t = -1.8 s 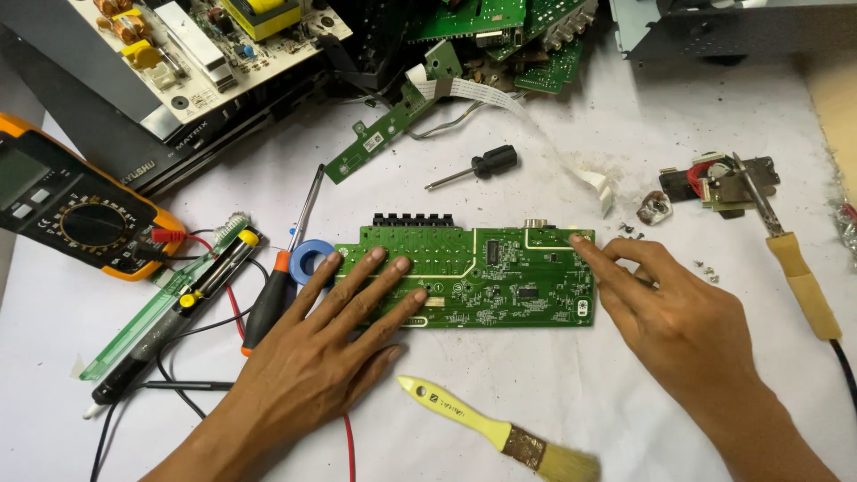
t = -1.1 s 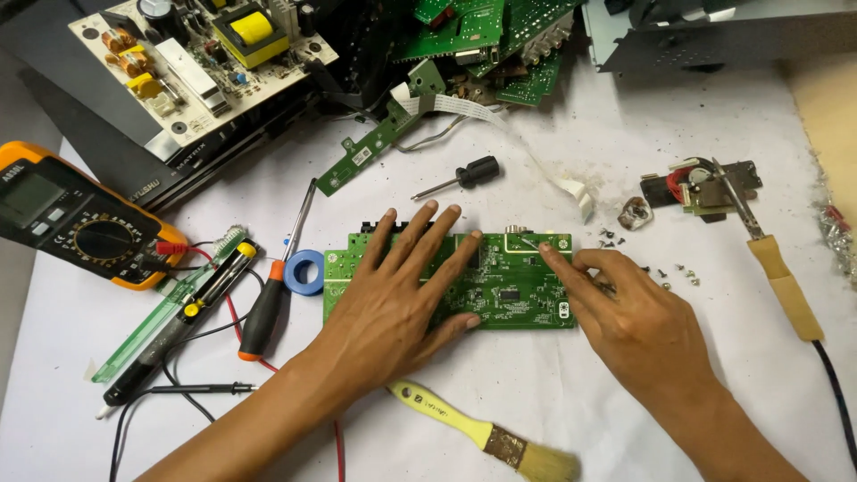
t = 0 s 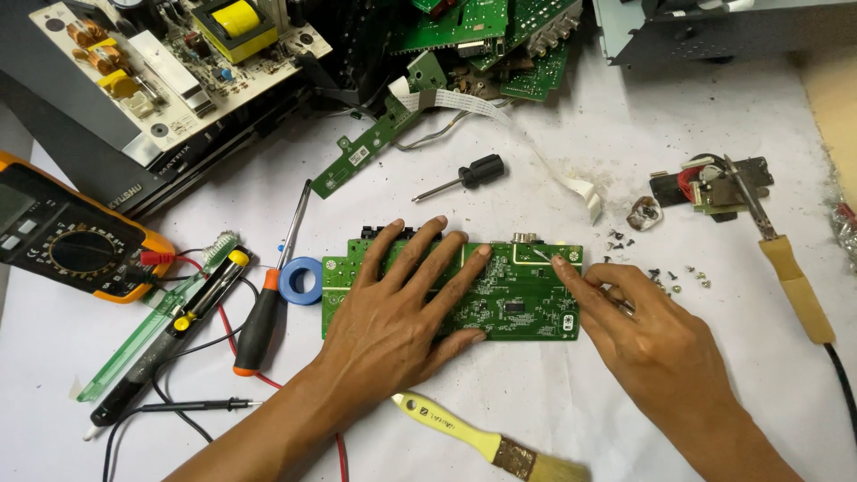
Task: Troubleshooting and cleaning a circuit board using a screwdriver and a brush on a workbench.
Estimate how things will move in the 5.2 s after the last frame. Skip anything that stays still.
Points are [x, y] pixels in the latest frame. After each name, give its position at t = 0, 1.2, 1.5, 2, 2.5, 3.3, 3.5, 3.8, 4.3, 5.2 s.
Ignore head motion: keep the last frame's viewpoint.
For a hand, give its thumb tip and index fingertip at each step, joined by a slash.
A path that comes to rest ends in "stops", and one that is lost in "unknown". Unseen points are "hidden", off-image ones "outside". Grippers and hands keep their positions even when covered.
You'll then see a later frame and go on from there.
small screwdriver with red and clear handle: [599, 288] [599, 270] [601, 266] [604, 264] [603, 259] [601, 243] [598, 242] [632, 237] [630, 266] [630, 273]
left hand: [490, 331]/[488, 249] [488, 333]/[487, 250] [487, 332]/[486, 249] [486, 333]/[485, 250] [488, 333]/[487, 250] [486, 333]/[485, 250] [486, 334]/[485, 249] [462, 311]/[467, 238] [318, 283]/[327, 232] [351, 326]/[338, 258]
right hand: [591, 302]/[560, 260] [585, 273]/[556, 253] [590, 269]/[556, 250] [592, 272]/[559, 250] [595, 263]/[559, 247] [605, 243]/[553, 235] [597, 236]/[548, 232] [618, 238]/[587, 222] [624, 261]/[602, 232] [625, 276]/[596, 243]

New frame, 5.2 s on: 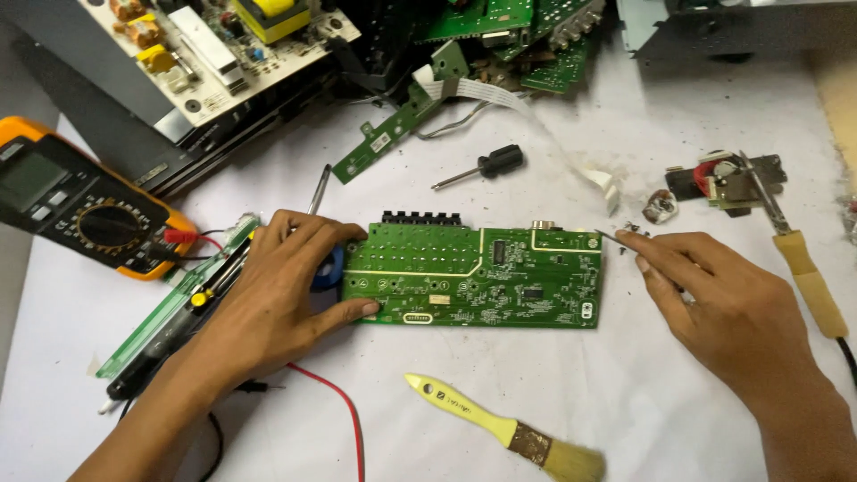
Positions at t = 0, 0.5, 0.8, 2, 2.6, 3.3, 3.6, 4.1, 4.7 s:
small screwdriver with red and clear handle: [656, 260] [665, 259] [664, 262] [657, 276] [637, 293] [626, 352] [621, 385] [611, 439] [611, 439]
yellow-handled paintbrush: [505, 430] [505, 430] [505, 430] [505, 430] [505, 430] [505, 430] [514, 470] [702, 227] [698, 245]
right hand: [650, 264]/[622, 230] [641, 266]/[616, 238] [641, 264]/[615, 243] [635, 263]/[622, 238] [608, 291]/[628, 294] [497, 478]/[530, 419] [505, 473]/[494, 447] [666, 223]/[691, 213] [664, 230]/[700, 215]

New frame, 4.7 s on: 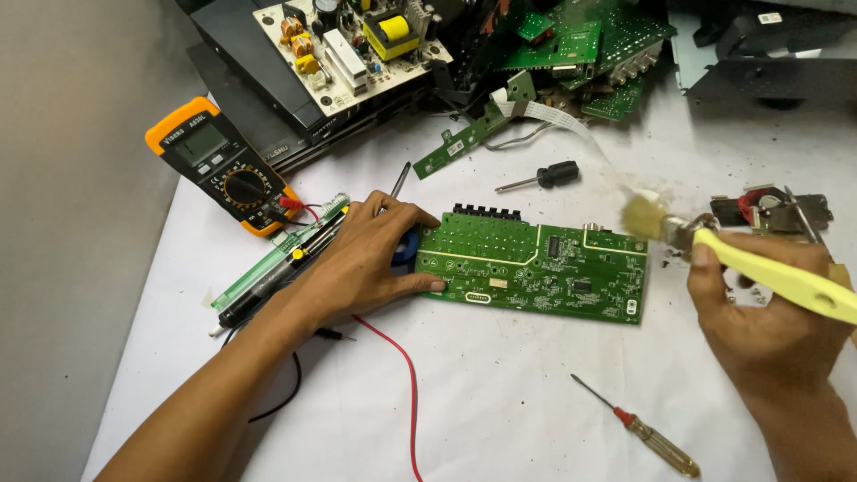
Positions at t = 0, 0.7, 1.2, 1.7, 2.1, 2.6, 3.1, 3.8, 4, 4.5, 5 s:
small screwdriver with red and clear handle: [639, 427] [639, 427] [620, 403] [603, 381] [576, 252] [564, 238] [559, 236] [556, 235] [558, 236] [554, 250] [549, 255]
yellow-handled paintbrush: [730, 254] [615, 230] [508, 427] stops
right hand: [699, 242]/[733, 230] [587, 226]/[602, 215] [542, 427]/[566, 405] [590, 405]/[578, 373] [619, 266]/[527, 235] [594, 238]/[528, 233] [584, 235]/[524, 232] [577, 238]/[520, 232] [579, 237]/[521, 234] [588, 256]/[521, 243] [591, 258]/[517, 248]

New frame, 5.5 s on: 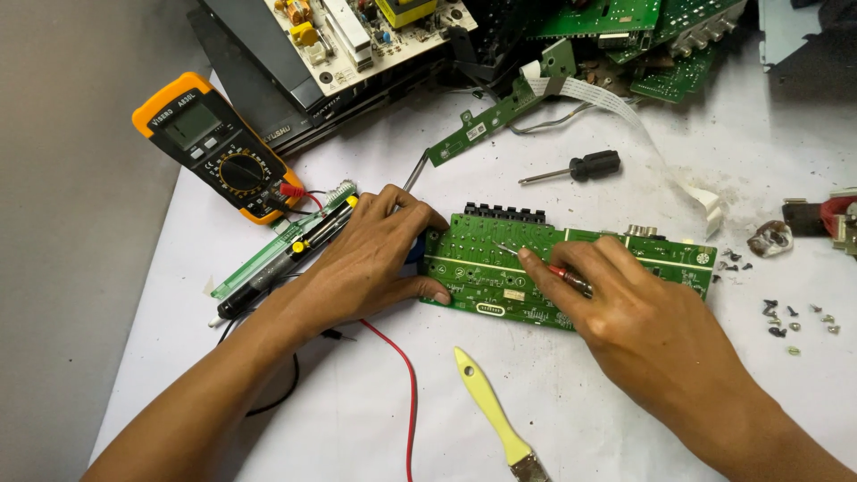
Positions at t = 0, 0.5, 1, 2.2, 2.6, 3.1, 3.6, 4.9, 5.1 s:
small screwdriver with red and clear handle: [564, 274] [555, 281] [549, 281] [533, 284] [530, 280] [535, 267] [545, 235] [530, 220] [524, 224]
right hand: [617, 287]/[531, 253] [595, 292]/[524, 254] [587, 293]/[518, 253] [563, 286]/[503, 255] [556, 281]/[500, 246] [574, 267]/[498, 244] [578, 239]/[505, 232] [534, 222]/[490, 225] [516, 236]/[484, 226]

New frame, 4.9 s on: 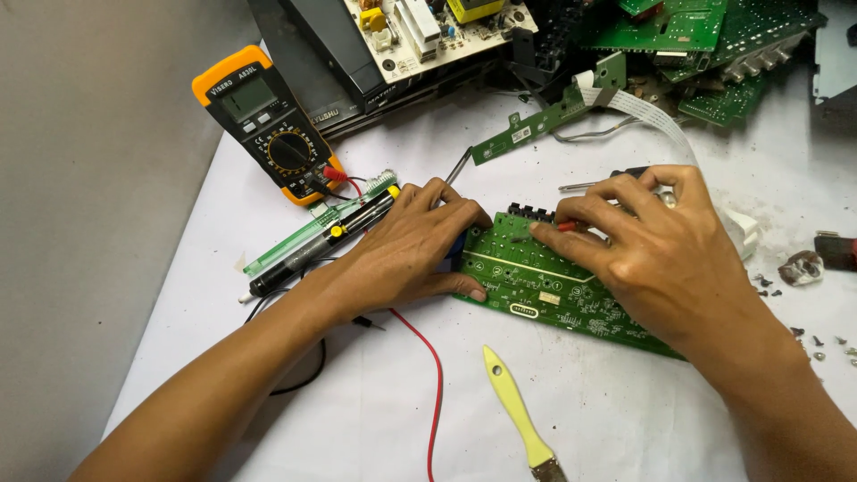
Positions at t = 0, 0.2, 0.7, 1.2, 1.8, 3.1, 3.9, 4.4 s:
small screwdriver with red and clear handle: [577, 226] [571, 229] [565, 227] [554, 233] [540, 280] [529, 279] [531, 282] [536, 284]
left hand: [490, 300]/[483, 233] [490, 300]/[483, 233] [490, 305]/[480, 216] [487, 303]/[478, 231] stops
right hand: [579, 228]/[536, 227] [560, 240]/[531, 228] [586, 232]/[526, 219] [567, 235]/[518, 220] [568, 278]/[510, 248] [561, 285]/[503, 242] [558, 284]/[507, 248] [564, 285]/[508, 254]

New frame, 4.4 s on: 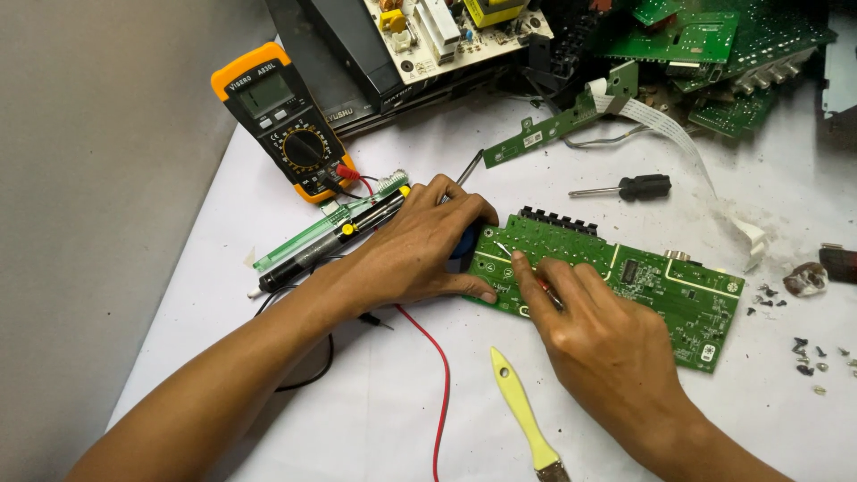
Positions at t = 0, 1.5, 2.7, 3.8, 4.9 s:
small screwdriver with red and clear handle: [548, 287] [586, 348] [561, 358] [574, 349] [678, 316]
left hand: [497, 305]/[491, 227] [471, 311]/[501, 225] [498, 302]/[509, 221] [491, 318]/[510, 213] [489, 314]/[509, 216]
right hand: [576, 288]/[521, 256] [572, 357]/[539, 321] [563, 344]/[528, 329] [564, 343]/[537, 326] [657, 327]/[646, 283]

